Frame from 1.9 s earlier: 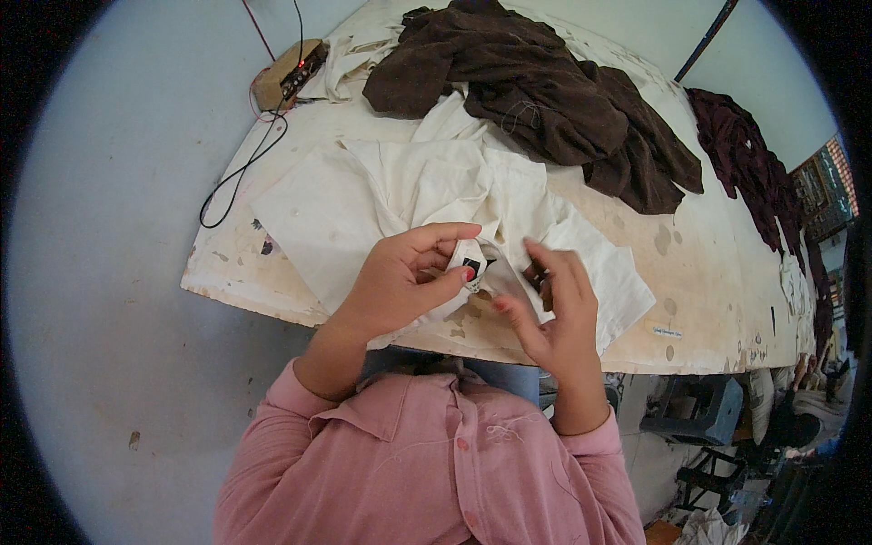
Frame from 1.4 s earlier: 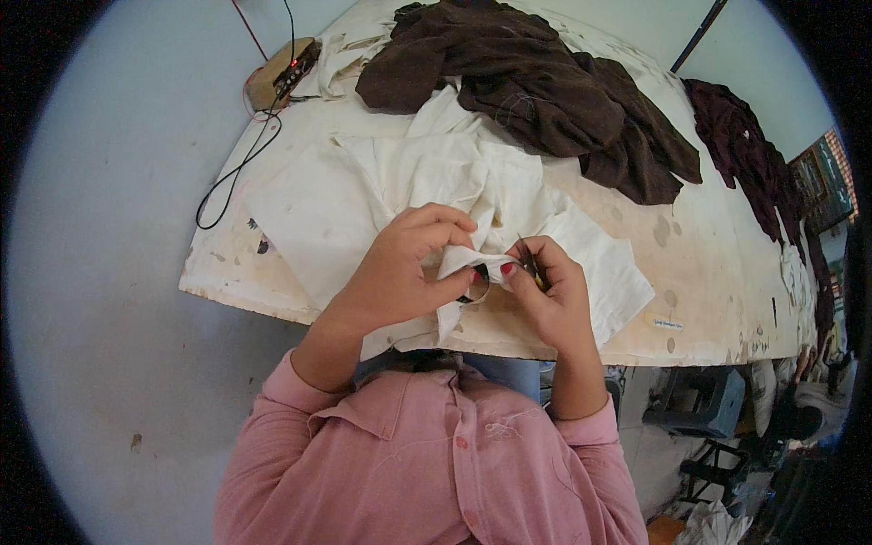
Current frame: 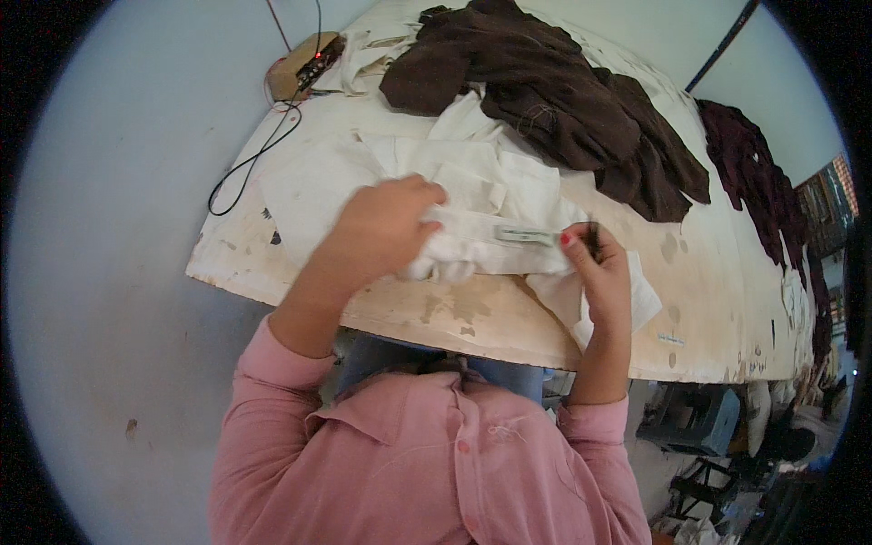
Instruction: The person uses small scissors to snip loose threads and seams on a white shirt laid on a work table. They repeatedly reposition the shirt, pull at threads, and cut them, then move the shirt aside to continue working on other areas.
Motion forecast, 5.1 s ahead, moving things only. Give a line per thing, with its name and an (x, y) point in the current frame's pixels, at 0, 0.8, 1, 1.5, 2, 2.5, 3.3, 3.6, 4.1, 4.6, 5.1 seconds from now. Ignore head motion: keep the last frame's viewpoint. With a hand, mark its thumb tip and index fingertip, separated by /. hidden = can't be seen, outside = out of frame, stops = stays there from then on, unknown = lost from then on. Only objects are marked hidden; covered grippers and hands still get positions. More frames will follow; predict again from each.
white garment: (463, 225) (468, 202) (456, 207) (464, 208) (467, 209) (480, 239) (471, 224) (466, 214) (473, 228) stops
small black thread scissors: (593, 241) (626, 242) (621, 247) (610, 246) (648, 248) (601, 255) (575, 246) (523, 246) (575, 255) (543, 263) (514, 255)
left hand: (436, 229)/(434, 201) (560, 243)/(552, 226) (556, 237)/(549, 220) (550, 249)/(547, 235) (551, 247)/(549, 238) (514, 208)/(517, 202) (446, 190)/(464, 180) (467, 233)/(468, 213) (448, 197)/(453, 188) (453, 209)/(450, 199) (460, 232)/(461, 220)
right hand: (564, 240)/(564, 237) (600, 233)/(610, 235) (589, 238)/(596, 231) (581, 241)/(591, 224) (619, 228)/(629, 228) (560, 241)/(580, 189) (534, 232)/(549, 199) (468, 244)/(474, 220) (536, 271)/(527, 263) (494, 257)/(491, 226) (511, 270)/(517, 229)

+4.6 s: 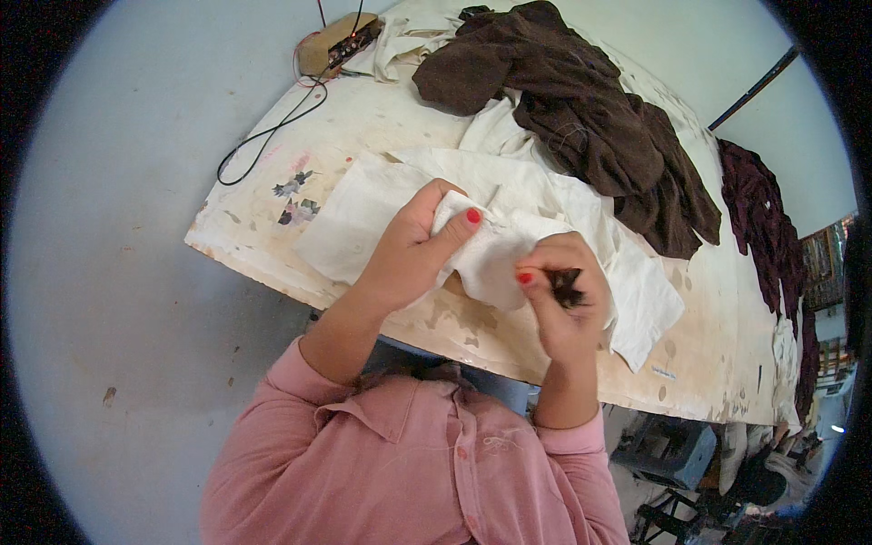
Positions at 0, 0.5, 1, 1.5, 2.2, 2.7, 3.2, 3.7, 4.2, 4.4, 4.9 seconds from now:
white garment: (497, 238) (500, 237) (500, 238) (506, 237) (487, 235) (472, 230) (469, 231) (480, 233) (488, 239) stops
small black thread scissors: (565, 287) (534, 273) (529, 271) (543, 274) (555, 271) (530, 310) (479, 284) (496, 279) (498, 278) (561, 277) (500, 280)
left hand: (480, 217)/(477, 206) (485, 242)/(485, 229) (493, 249)/(489, 237) (496, 254)/(491, 236) (464, 277)/(483, 268) (444, 276)/(453, 269) (434, 278)/(451, 264) (461, 266)/(456, 259) (474, 278)/(467, 277) (468, 266)/(455, 253) (466, 247)/(467, 236)
right hand: (517, 273)/(520, 242) (529, 288)/(542, 248) (525, 284)/(532, 249) (533, 284)/(546, 245) (508, 258)/(509, 249) (485, 298)/(495, 260) (480, 278)/(476, 249) (486, 297)/(499, 253) (489, 291)/(496, 262) (532, 274)/(562, 239) (488, 280)/(494, 253)

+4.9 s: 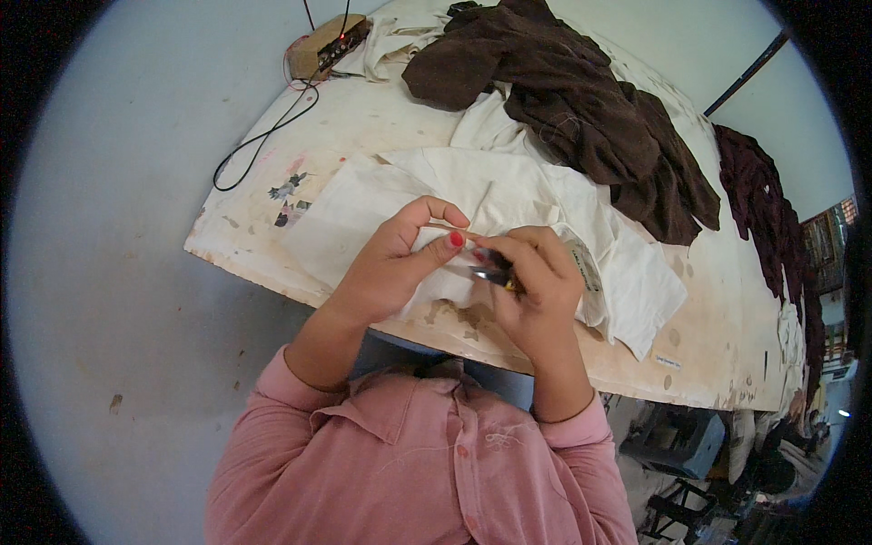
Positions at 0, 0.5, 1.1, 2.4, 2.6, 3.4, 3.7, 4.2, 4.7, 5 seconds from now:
white garment: (484, 225) (476, 235) (470, 230) (479, 247) (471, 232) (447, 210) (456, 225) (513, 211) (481, 282) (474, 282)
small black thread scissors: (497, 272) (565, 235) (559, 259) (527, 285) (558, 263) (597, 273) (669, 260) (785, 243) (485, 240) (505, 252)
left hand: (462, 241)/(463, 230) (448, 238)/(453, 220) (401, 203)/(407, 193) (485, 244)/(492, 249) (464, 255)/(471, 240) (309, 190)/(300, 168) (328, 234)/(325, 210) (359, 72)/(380, 27) (431, 243)/(455, 223) (424, 250)/(449, 217)
right hand: (486, 273)/(490, 246) (525, 243)/(533, 223) (529, 276)/(540, 246) (521, 269)/(522, 248) (520, 263)/(530, 235) (570, 277)/(569, 270) (650, 257)/(642, 249) (770, 228)/(771, 217) (482, 243)/(466, 207) (483, 264)/(479, 220)

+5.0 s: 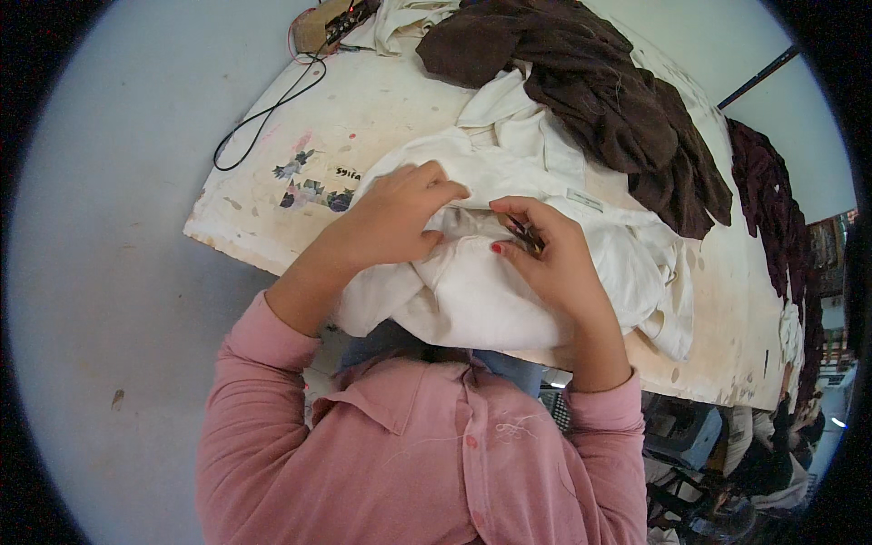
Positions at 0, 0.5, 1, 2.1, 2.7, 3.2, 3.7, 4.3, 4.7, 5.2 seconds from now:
small black thread scissors: (525, 236) (539, 258) (533, 268) hidden (503, 271) (534, 246) (504, 268) (512, 276) (513, 226) (474, 232)
left hand: (438, 231)/(465, 197) (479, 246)/(487, 225) (480, 228)/(478, 226) (477, 222)/(467, 217) (468, 244)/(481, 216) (483, 252)/(489, 249) (482, 239)/(481, 238) (452, 186)/(452, 187) (457, 191)/(457, 199) (462, 179)/(462, 186)
right hand: (501, 248)/(498, 202) (505, 263)/(518, 221) (523, 281)/(511, 253) (492, 240)/(505, 249) (486, 270)/(495, 253) (504, 249)/(502, 233) (509, 287)/(512, 255) (523, 295)/(520, 271) (518, 244)/(517, 210) (492, 251)/(487, 223)

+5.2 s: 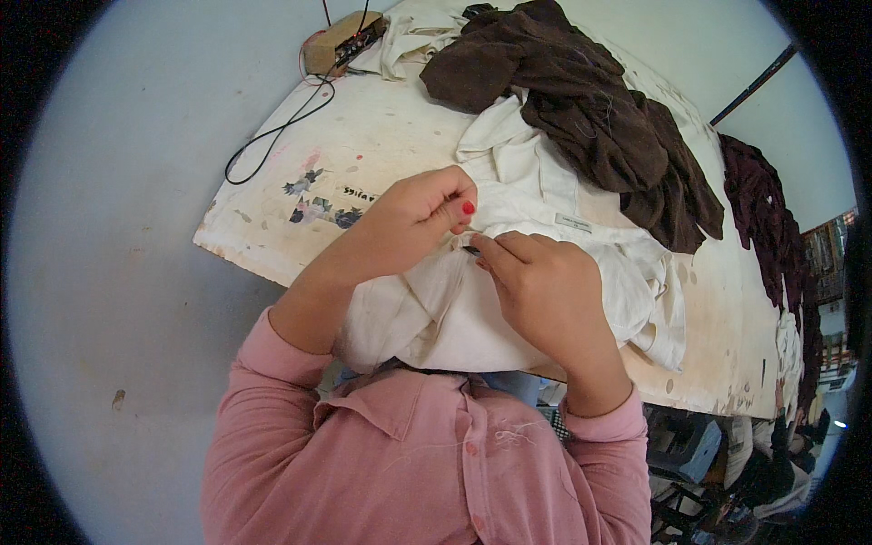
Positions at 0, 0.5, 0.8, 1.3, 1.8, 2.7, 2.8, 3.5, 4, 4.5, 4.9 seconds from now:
white garment: (480, 279) (506, 282) (509, 280) (524, 264) (531, 280) (507, 264) (492, 248) (507, 274) stops
small black thread scissors: (473, 251) (533, 264) (558, 269) (573, 227) (603, 231) (656, 276) (659, 282) (602, 267) (618, 269) (610, 270) (607, 231)
left hand: (463, 202)/(462, 208) (476, 237)/(475, 208) (462, 197)/(457, 193) (481, 123)/(484, 150) (531, 224)/(529, 199) (382, 139)/(399, 129) (333, 124)/(346, 105) (520, 238)/(543, 230) (547, 254)/(544, 229) (538, 250)/(548, 237) (545, 253)/(554, 247)
right hand: (490, 268)/(485, 242) (498, 257)/(520, 224) (537, 280)/(549, 245) (564, 234)/(582, 210) (576, 228)/(569, 220) (622, 263)/(641, 248) (628, 278)/(649, 261) (582, 260)/(582, 234) (588, 251)/(601, 221) (569, 256)/(582, 231) (595, 240)/(605, 206)

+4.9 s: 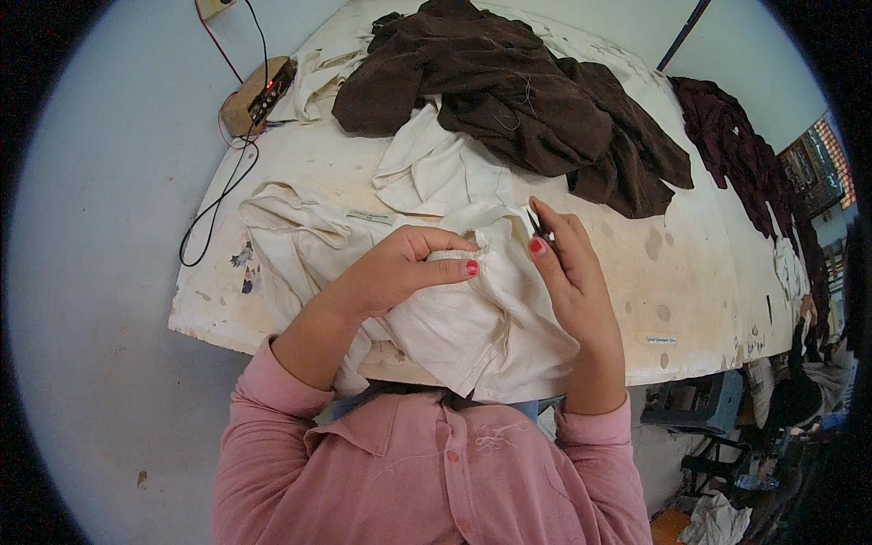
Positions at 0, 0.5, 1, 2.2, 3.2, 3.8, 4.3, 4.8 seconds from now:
white garment: (436, 300) (437, 301) (438, 300) (436, 303) (438, 319) (458, 293) stops
small black thread scissors: (541, 229) (533, 268) (513, 247) (531, 249) (578, 272) (587, 244) (538, 249) (573, 252)
left hand: (473, 273)/(486, 262) (471, 250)/(464, 244) (459, 231)/(454, 236) (457, 222)/(458, 231) (457, 310)/(486, 305) (464, 231)/(456, 222) (431, 193)/(445, 176) (447, 259)/(463, 229)
right hand: (529, 243)/(533, 202) (529, 283)/(525, 244) (516, 262)/(501, 231) (492, 282)/(492, 201) (541, 284)/(568, 252) (551, 230)/(575, 216) (499, 243)/(522, 211) (543, 250)/(555, 232)

